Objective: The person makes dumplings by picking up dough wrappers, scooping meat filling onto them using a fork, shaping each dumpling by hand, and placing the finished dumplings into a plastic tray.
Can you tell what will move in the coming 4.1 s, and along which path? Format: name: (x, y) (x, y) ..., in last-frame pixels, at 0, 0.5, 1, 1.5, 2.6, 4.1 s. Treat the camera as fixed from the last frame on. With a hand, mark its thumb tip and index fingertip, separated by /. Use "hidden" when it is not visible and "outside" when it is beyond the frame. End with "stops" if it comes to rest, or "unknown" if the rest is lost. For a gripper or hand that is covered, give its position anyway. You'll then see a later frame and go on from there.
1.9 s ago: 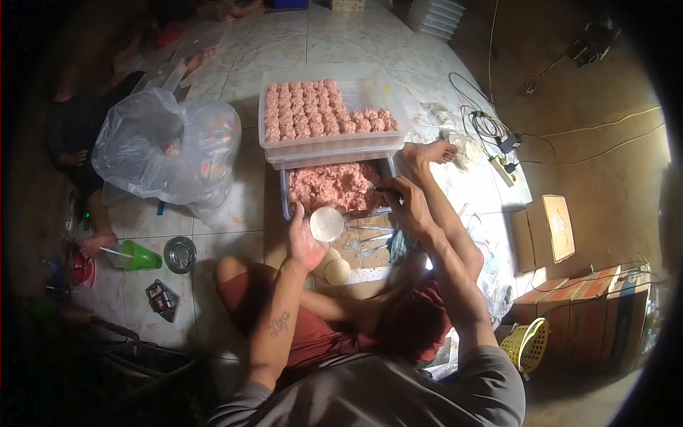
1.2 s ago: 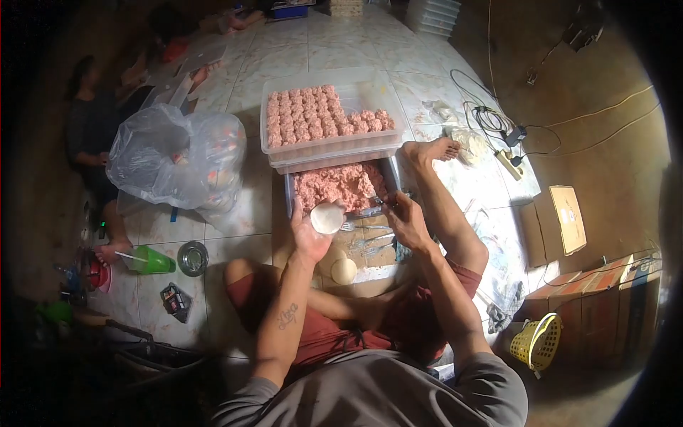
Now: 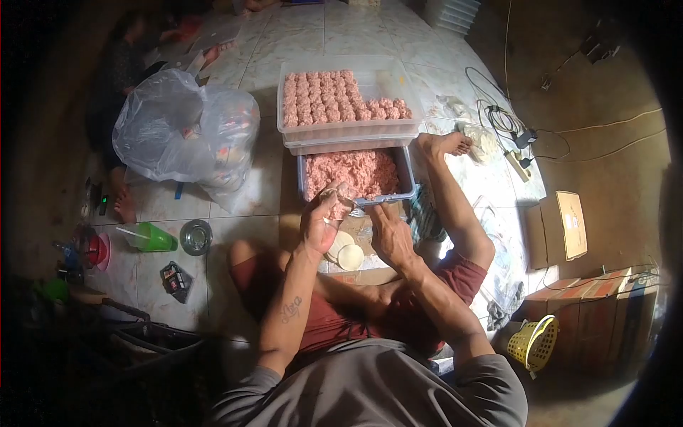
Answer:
metal fork with dark handle: (361, 207) (386, 178) (362, 208) (350, 233) (360, 233) (355, 259)
round dough wrapper / dumpling: (335, 205) (328, 208) (330, 217) (323, 224) (334, 222) (328, 232)
left hand: (328, 192)/(338, 181) (302, 188)/(334, 183) (294, 196)/(341, 194) (294, 198)/(337, 199) (360, 227)/(346, 220) (354, 246)/(337, 222)
right hand: (376, 220)/(371, 210) (399, 189)/(396, 183) (379, 218)/(366, 208) (369, 242)/(357, 234) (368, 237)/(361, 235) (360, 267)/(353, 267)

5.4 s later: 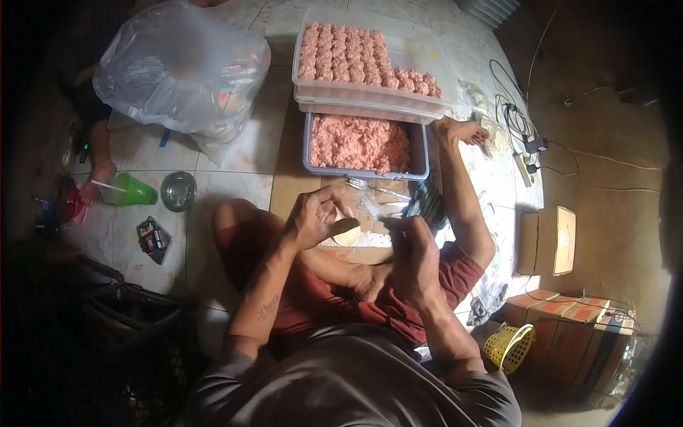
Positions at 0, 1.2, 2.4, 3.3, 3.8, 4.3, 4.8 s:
metal fork with dark handle: (380, 217) (455, 187) (391, 168) (411, 182) (361, 220) (370, 210) (357, 193)
round dough wrapper / dumpling: (329, 212) (407, 56) (397, 64) stops
round dough wrapper / dumpling: hidden hidden (340, 213) (351, 191) (320, 198) (341, 216) (343, 221)
left hand: (356, 219)/(343, 211) (408, 61)/(400, 56) (345, 214)/(340, 209) (322, 166)/(363, 173) (273, 175)/(329, 163) (305, 175)/(360, 199) (348, 238)/(358, 217)
right hand: (391, 235)/(383, 224) (462, 198)/(461, 194) (420, 146)/(418, 137) (414, 190)/(414, 180) (382, 237)/(373, 223) (390, 223)/(369, 204) (362, 213)/(358, 205)

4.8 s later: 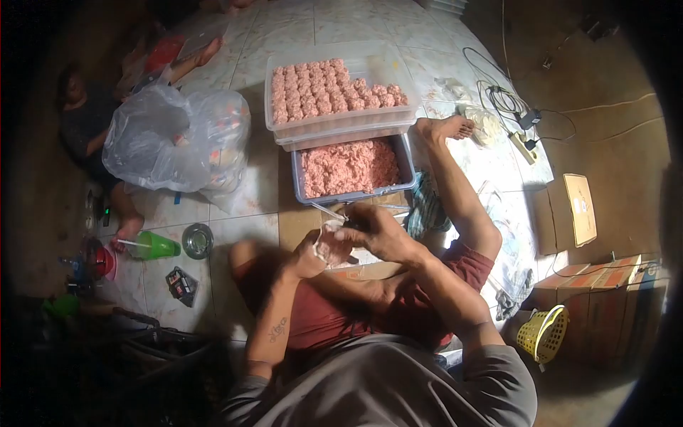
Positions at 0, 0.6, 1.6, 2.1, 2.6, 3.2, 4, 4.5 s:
metal fork with dark handle: (335, 215) (366, 225) (353, 254) (347, 240) (360, 234) stops
round dough wrapper / dumpling: (332, 242) (323, 230) (311, 230) (327, 233) (326, 234) (325, 232) (343, 232) (341, 229)
left hand: (343, 256)/(350, 236) (336, 234)/(325, 220) (346, 240)/(324, 216) (346, 227)/(331, 226) (353, 243)/(338, 227) (352, 235)/(339, 226) (365, 239)/(347, 233) (357, 233)/(346, 225)
right hand: (341, 231)/(340, 225) (378, 236)/(374, 233) (360, 263)/(354, 259) (366, 249)/(358, 240) (374, 246)/(375, 244) stops

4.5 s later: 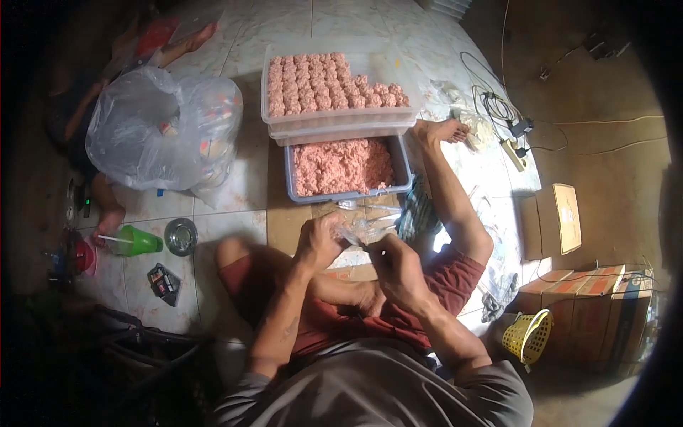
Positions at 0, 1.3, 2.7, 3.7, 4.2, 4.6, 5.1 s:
metal fork with dark handle: (357, 241) (453, 185) (340, 179) (343, 161) (339, 217) (312, 182) (313, 185)
round dough wrapper / dumpling: (338, 232) (388, 78) (375, 80) stops
round dough wrapper / dumpling: hidden hidden (327, 240) (318, 203) (288, 225) (306, 236) (305, 237)
left hand: (354, 235)/(343, 227) (394, 81)/(381, 76) (324, 237)/(315, 232) (277, 187)/(317, 180) (255, 214)/(288, 198) (282, 216)/(311, 217) (281, 214)/(311, 217)
right hand: (375, 252)/(375, 249) (460, 196)/(460, 195) (350, 175)/(355, 176) (353, 170)/(348, 160) (352, 226)/(339, 216) (322, 175)/(323, 176) (324, 175)/(325, 178)

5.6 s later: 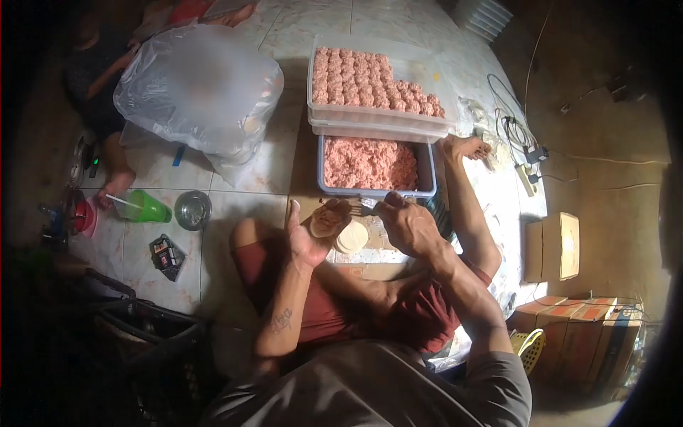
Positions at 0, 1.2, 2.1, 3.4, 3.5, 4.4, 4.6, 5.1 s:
metal fork with dark handle: (365, 211) (329, 230) (388, 234) (389, 229) (386, 239) (374, 244) (382, 256) (378, 248)
round dough wrapper / dumpling: (326, 222) (312, 213) (366, 238) (347, 211) (342, 213) (356, 233) (349, 229) (357, 232)
left hand: (292, 200)/(335, 197) (272, 204)/(315, 185) (348, 211)/(362, 204) (382, 224)/(362, 194) (371, 222)/(353, 206) (383, 240)/(366, 229) (375, 237)/(361, 228) (374, 235)/(362, 227)
right hand: (387, 219)/(372, 203) (349, 237)/(342, 233) (382, 240)/(381, 239) (397, 245)/(392, 237) (391, 251)/(385, 249) (377, 255)/(372, 249) (387, 268)/(383, 263) (394, 260)/(390, 255)

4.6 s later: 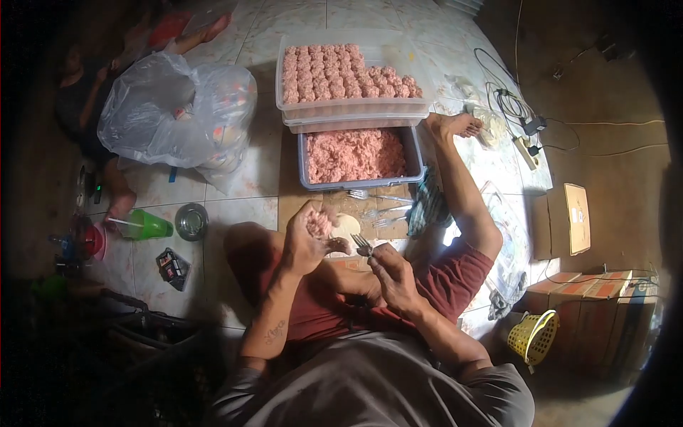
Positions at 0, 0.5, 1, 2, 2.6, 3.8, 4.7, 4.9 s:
metal fork with dark handle: (365, 248) (359, 239) (382, 230) (359, 239) (380, 235) (387, 150) (394, 147) (394, 147)
round dough wrapper / dumpling: (319, 224) (339, 226) (337, 226) (343, 231) (340, 233) (328, 203) (399, 70) (399, 70)
left hand: (347, 230)/(332, 222) (356, 228)/(343, 220) (353, 234)/(341, 222) (354, 238)/(349, 222) (361, 237)/(352, 225) (343, 189)/(336, 170) (343, 226)/(339, 222) (349, 226)/(339, 229)
right hand: (371, 259)/(367, 255) (376, 252)/(372, 246) (397, 247)/(393, 235) (378, 247)/(373, 239) (392, 246)/(393, 245) (383, 152)/(382, 141) (393, 40)/(393, 39) (390, 109)/(390, 109)

